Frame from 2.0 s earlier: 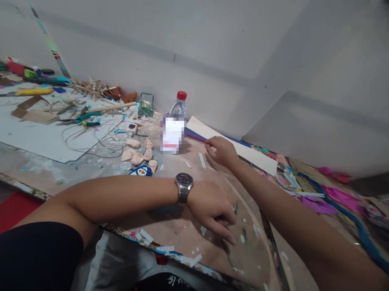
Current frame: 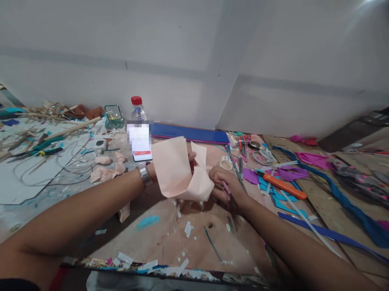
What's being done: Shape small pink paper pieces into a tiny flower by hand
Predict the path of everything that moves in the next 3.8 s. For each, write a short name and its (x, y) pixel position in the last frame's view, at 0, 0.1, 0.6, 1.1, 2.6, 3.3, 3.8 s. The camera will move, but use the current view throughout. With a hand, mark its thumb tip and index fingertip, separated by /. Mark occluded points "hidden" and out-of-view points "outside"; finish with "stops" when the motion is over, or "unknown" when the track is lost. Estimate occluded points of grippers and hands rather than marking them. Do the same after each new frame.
pale pink paper sheet: (182, 174) (184, 178) (198, 178) (201, 182) (201, 196) (200, 166) (199, 166)
pink-handled snips: (226, 188) (230, 182) (248, 174) (242, 178) (243, 193) (252, 175) (252, 175)
left hand: (199, 164)/(192, 167) (202, 167)/(193, 164) (200, 173)/(190, 168) (200, 181)/(186, 180) (207, 189)/(194, 201) (196, 158)/(191, 171) (194, 154)/(191, 157)
right hand: (206, 186)/(222, 188) (211, 175)/(222, 184) (215, 167)/(228, 177) (211, 173)/(228, 179) (206, 184)/(219, 192) (225, 161)/(236, 175) (225, 161)/(224, 174)

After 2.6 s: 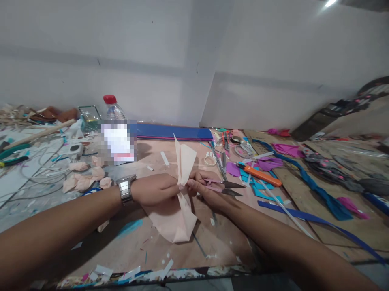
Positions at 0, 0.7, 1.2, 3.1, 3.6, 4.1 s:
pale pink paper sheet: (182, 194) (181, 163) (180, 163) (189, 163) (181, 177) (186, 190)
pink-handled snips: (220, 187) (230, 168) (230, 168) hidden hidden hidden
left hand: (187, 186)/(176, 199) (176, 155)/(172, 169) (174, 152)/(172, 155) (173, 150)/(166, 144) (175, 180)/(185, 168) (182, 186)/(181, 180)
right hand: (187, 181)/(201, 187) (205, 157)/(217, 169) (206, 157)/(206, 169) unknown

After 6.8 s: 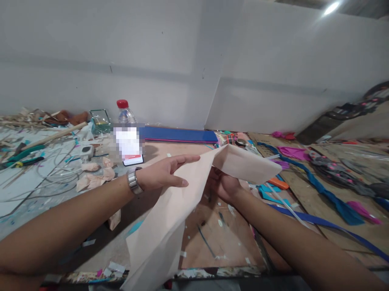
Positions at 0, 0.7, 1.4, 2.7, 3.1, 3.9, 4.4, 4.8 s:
pale pink paper sheet: (190, 184) (190, 186) (182, 190) (185, 188) (186, 180) (187, 170) (185, 170) (177, 173)
left hand: (190, 187)/(203, 158) (190, 176)/(197, 150) (184, 181)/(198, 158) (176, 168)/(176, 148) (176, 169)/(178, 149) (176, 161)/(172, 141) (177, 176)/(200, 162) (170, 166)/(173, 149)
right hand: (212, 161)/(215, 172) (213, 162)/(213, 171) (215, 157)/(219, 164) (207, 160)/(202, 157) (209, 160)/(205, 155) (205, 163)/(206, 164) (214, 156)/(214, 167) (208, 158)/(209, 166)

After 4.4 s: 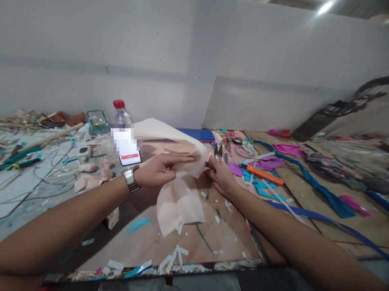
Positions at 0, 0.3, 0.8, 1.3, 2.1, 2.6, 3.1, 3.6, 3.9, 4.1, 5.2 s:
pale pink paper sheet: (182, 168) (175, 171) (181, 167) (176, 169) (178, 158) (177, 158) (177, 158) (173, 144) (171, 140) stops
pink-handled snips: (218, 157) (216, 158) (222, 157) (215, 158) (204, 172) (192, 202) (192, 207) (189, 193) (193, 185) (196, 186) (197, 178)
left hand: (174, 174)/(196, 160) (167, 165)/(170, 148) (178, 168)/(191, 147) (170, 165)/(173, 142) (170, 156)/(171, 138) (171, 161)/(177, 147) unknown
right hand: (210, 154)/(210, 165) (205, 156)/(206, 164) (211, 154)/(209, 166) (208, 154)/(207, 166) (198, 173)/(192, 176) (189, 207)/(180, 190) (192, 201)/(177, 194) (191, 190)/(187, 190) (195, 183)/(190, 182) (200, 181)/(191, 175) (196, 172)/(186, 182)

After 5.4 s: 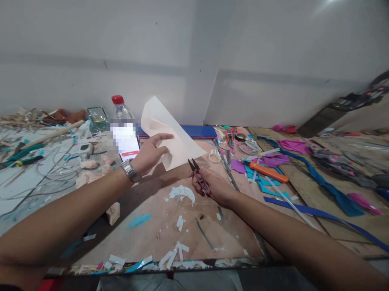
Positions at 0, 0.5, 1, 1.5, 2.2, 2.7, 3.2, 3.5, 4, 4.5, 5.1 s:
pink-handled snips: (199, 176) (196, 186) (196, 190) (197, 186) stops
left hand: (170, 151)/(173, 137) (171, 147)/(173, 139) (173, 151)/(177, 145) (175, 152)/(178, 149) (173, 151)/(176, 148) (173, 151)/(176, 148) stops
right hand: (199, 166)/(190, 176) (194, 178)/(189, 185) (196, 182)/(190, 189) (194, 177)/(190, 186) (195, 178)/(191, 186) (194, 179)/(191, 186) (193, 179)/(192, 186) (193, 178)/(192, 186) (192, 178)/(193, 186) (194, 177)/(191, 184) (193, 176)/(191, 183)

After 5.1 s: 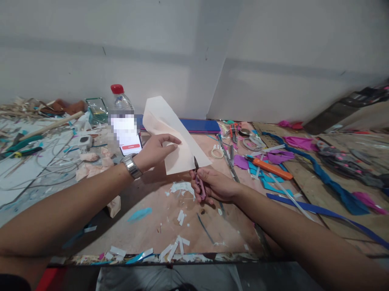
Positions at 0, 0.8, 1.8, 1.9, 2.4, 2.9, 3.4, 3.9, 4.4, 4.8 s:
right hand: (196, 170)/(193, 178) (195, 171)/(195, 179) (196, 167)/(194, 177) (196, 167)/(194, 177) (198, 167)/(194, 179) (198, 166)/(197, 188) stops

